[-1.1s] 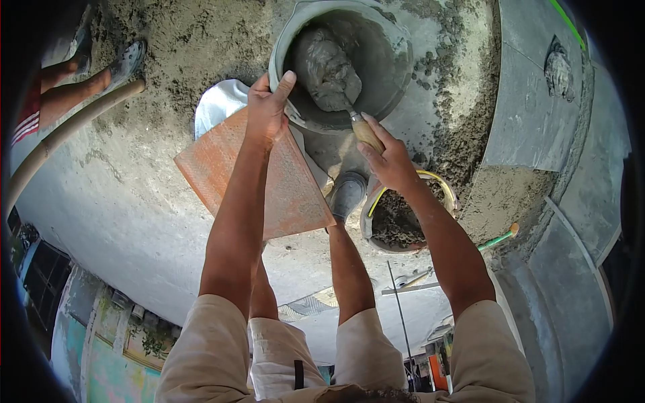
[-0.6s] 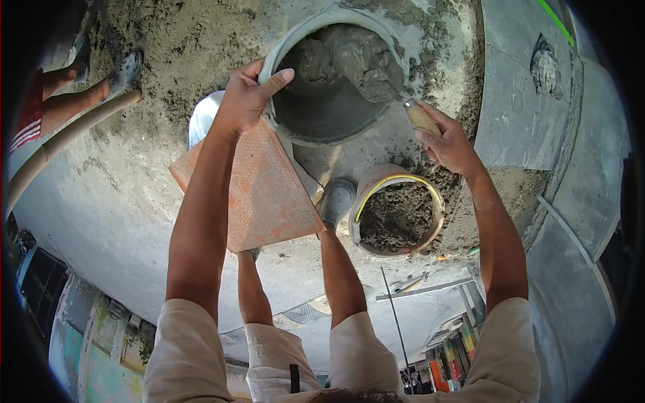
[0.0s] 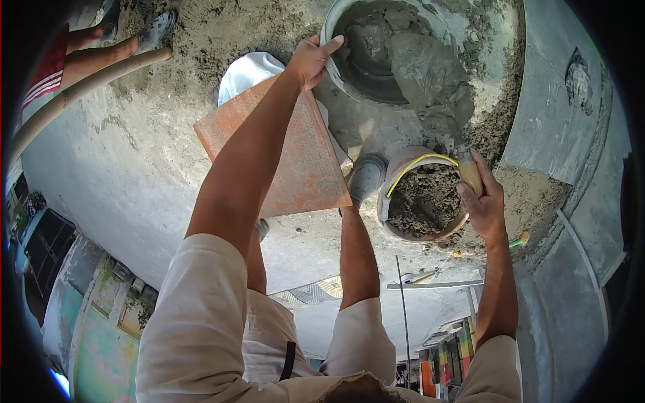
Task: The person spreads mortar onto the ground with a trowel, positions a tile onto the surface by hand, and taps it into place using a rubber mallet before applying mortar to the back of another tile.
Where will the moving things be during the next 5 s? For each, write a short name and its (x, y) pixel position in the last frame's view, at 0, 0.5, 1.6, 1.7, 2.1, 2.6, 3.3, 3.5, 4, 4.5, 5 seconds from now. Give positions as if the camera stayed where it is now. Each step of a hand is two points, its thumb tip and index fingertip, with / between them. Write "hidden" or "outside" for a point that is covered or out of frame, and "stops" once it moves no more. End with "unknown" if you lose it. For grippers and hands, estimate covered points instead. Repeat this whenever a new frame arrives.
steel trowel with wooden handle: (451, 133) (303, 212) (316, 191) (318, 189) (320, 193) (334, 233) (320, 197) (343, 226) (315, 193) (289, 188) (255, 178)
square terracotta-backed tile: (285, 156) (264, 153) (276, 143) (275, 144) (283, 135) (283, 139) (284, 142) (285, 143) (276, 140) (272, 146) (262, 155)
left hand: (344, 39)/(344, 43) (198, 148)/(194, 148) (232, 201)/(250, 186) stops
right hand: (455, 185)/(467, 151) (308, 253)/(316, 234) (317, 210)/(323, 203) (319, 208)/(325, 201) (325, 209)/(330, 204) (332, 252)/(333, 247) (320, 220)/(324, 223) (338, 245)/(343, 245) (330, 215)/(339, 206) (298, 198)/(314, 197) (267, 188)/(282, 184)

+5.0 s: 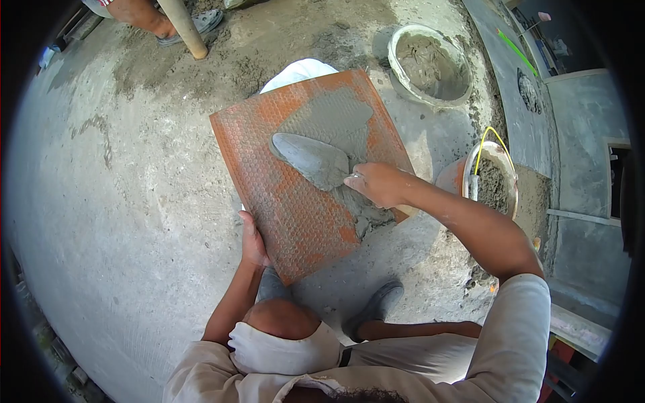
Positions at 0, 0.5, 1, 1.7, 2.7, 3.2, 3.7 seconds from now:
steel trowel with wooden handle: (326, 167) (319, 179) (333, 191) (311, 129) (374, 127) (329, 218) (373, 213)
left hand: (238, 210)/(267, 196) (223, 210)/(263, 193) (217, 214)/(261, 191) (221, 211)/(260, 189) stops
right hand: (352, 173)/(363, 178) (326, 194)/(336, 212) (364, 212)/(378, 201) (326, 143)/(342, 143) (381, 142)/(388, 156) (356, 231)/(368, 224) (388, 232)/(393, 247)

